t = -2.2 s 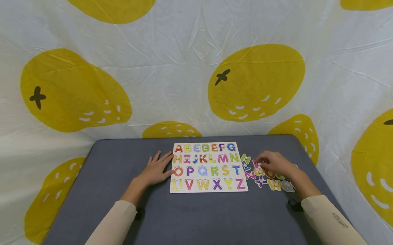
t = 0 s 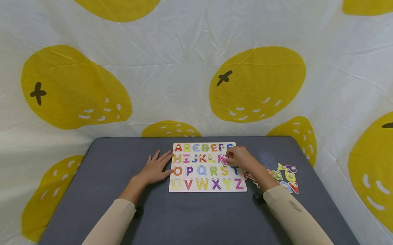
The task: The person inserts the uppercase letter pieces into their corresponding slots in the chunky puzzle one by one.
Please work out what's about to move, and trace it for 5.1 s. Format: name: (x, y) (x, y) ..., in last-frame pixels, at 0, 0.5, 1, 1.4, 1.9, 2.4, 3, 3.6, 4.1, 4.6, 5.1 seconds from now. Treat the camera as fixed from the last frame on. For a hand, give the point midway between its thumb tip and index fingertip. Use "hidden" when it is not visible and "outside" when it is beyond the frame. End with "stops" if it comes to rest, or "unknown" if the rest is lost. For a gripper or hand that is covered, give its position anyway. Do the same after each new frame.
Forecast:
green letter N piece: (245, 159) (245, 159) (245, 159) (245, 159) (245, 159) (244, 161) (243, 158) (237, 158) (234, 159) stops
right hand: (230, 160) (226, 159) (228, 157) (238, 153) (249, 157) (248, 159) (249, 158) (242, 157) (239, 159) stops

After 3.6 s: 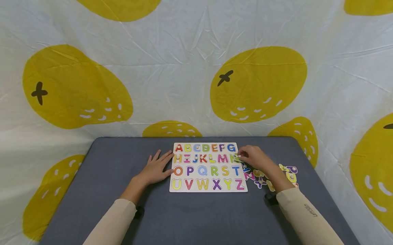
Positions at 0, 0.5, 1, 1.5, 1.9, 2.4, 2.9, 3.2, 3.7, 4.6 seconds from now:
orange letter O piece: (269, 175) (269, 175) (269, 175) (269, 175) (269, 175) (269, 175) (269, 175) (269, 175) (269, 174) (250, 165)
right hand: (243, 157) (240, 159) (239, 159) (238, 160) (238, 160) (241, 159) (259, 165) (269, 168) (273, 175) (254, 167)

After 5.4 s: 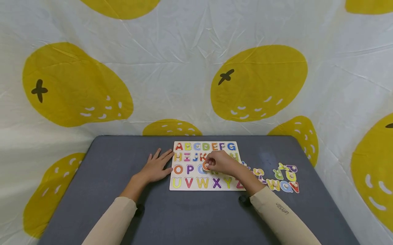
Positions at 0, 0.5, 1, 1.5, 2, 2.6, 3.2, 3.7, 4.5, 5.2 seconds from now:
orange letter O piece: (207, 165) (184, 168) (178, 169) stops
right hand: (210, 167) (187, 169) (180, 170) (180, 170) (193, 165) (226, 164) (268, 160) (291, 162) (300, 170) (294, 164)

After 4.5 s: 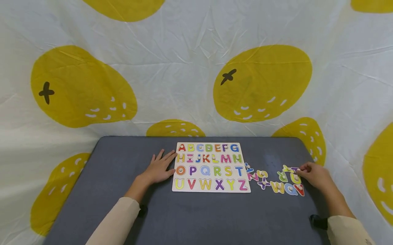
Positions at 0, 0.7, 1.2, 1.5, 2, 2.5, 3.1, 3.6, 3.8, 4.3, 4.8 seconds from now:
purple letter P piece: (295, 170) (292, 164) (268, 160) (250, 162) (227, 160) (204, 163) (192, 169) stops
right hand: (305, 173) (299, 166) (274, 161) (256, 162) (232, 161) (208, 164) (196, 169) (196, 170) (195, 170) (208, 168) (243, 165)

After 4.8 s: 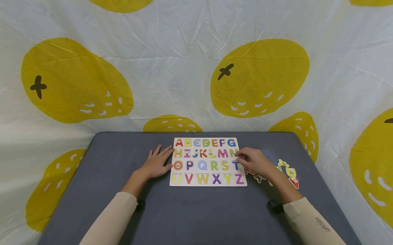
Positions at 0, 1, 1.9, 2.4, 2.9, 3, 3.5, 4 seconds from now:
light blue letter Q piece: (286, 183) (286, 183) (285, 181) (276, 172) (254, 165) (248, 165) (221, 163) (203, 164)
right hand: (240, 160) (288, 178) (290, 184) (282, 175) (260, 167) (253, 166) (225, 165) (208, 165)

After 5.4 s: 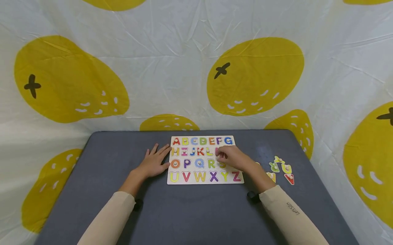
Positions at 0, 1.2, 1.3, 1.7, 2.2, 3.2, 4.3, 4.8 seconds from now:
green letter R piece: (274, 167) (274, 167) (274, 167) (274, 166) (266, 162) (226, 161) (212, 163) (211, 164)
right hand: (221, 159) (278, 166) (279, 167) (279, 170) (271, 165) (232, 160) (215, 164) (216, 161)

